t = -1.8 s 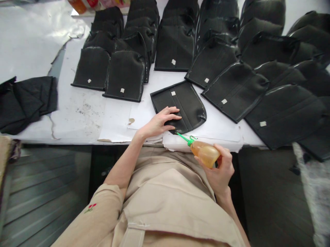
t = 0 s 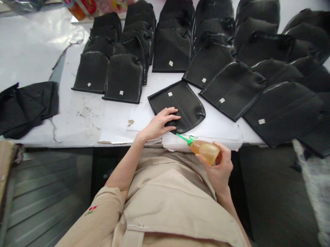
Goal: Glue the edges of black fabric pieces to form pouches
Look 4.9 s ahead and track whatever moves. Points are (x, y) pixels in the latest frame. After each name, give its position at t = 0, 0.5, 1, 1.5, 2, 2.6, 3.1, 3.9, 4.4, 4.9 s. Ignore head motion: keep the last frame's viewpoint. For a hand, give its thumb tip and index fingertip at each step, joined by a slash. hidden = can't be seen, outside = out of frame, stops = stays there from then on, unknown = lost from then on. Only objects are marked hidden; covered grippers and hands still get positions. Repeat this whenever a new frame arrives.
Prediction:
amber glue bottle with green nozzle: (205, 151) (260, 157) (235, 153) (224, 153) (222, 154) (225, 153) (225, 154) (224, 155) (209, 155) (202, 151)
left hand: (175, 127)/(182, 120) (181, 126)/(184, 117) (190, 127)/(188, 118) (189, 127)/(187, 117) (190, 127)/(187, 117) (190, 127)/(188, 117) (189, 127)/(187, 116) (188, 126)/(187, 116) (188, 126)/(187, 117) (183, 113)/(185, 115)
right hand: (196, 155)/(213, 144) (283, 160)/(246, 143) (228, 153)/(244, 148) (212, 155)/(235, 149) (209, 154)/(233, 150) (211, 153)/(236, 150) (211, 154)/(236, 150) (209, 154)/(235, 151) (197, 157)/(218, 149) (191, 154)/(210, 144)

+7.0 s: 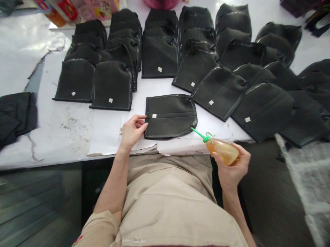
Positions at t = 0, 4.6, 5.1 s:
amber glue bottle with green nozzle: (223, 151) outside outside
right hand: (211, 151)/(232, 144) outside outside

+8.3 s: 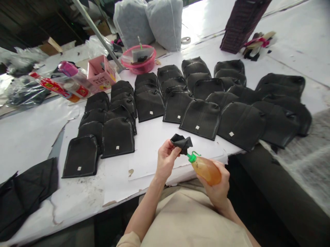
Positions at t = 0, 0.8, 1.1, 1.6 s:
amber glue bottle with green nozzle: (207, 170) (208, 176) (205, 176) (198, 177)
right hand: (197, 175)/(212, 163) (202, 182)/(210, 168) (201, 178)/(205, 168) (203, 173)/(190, 171)

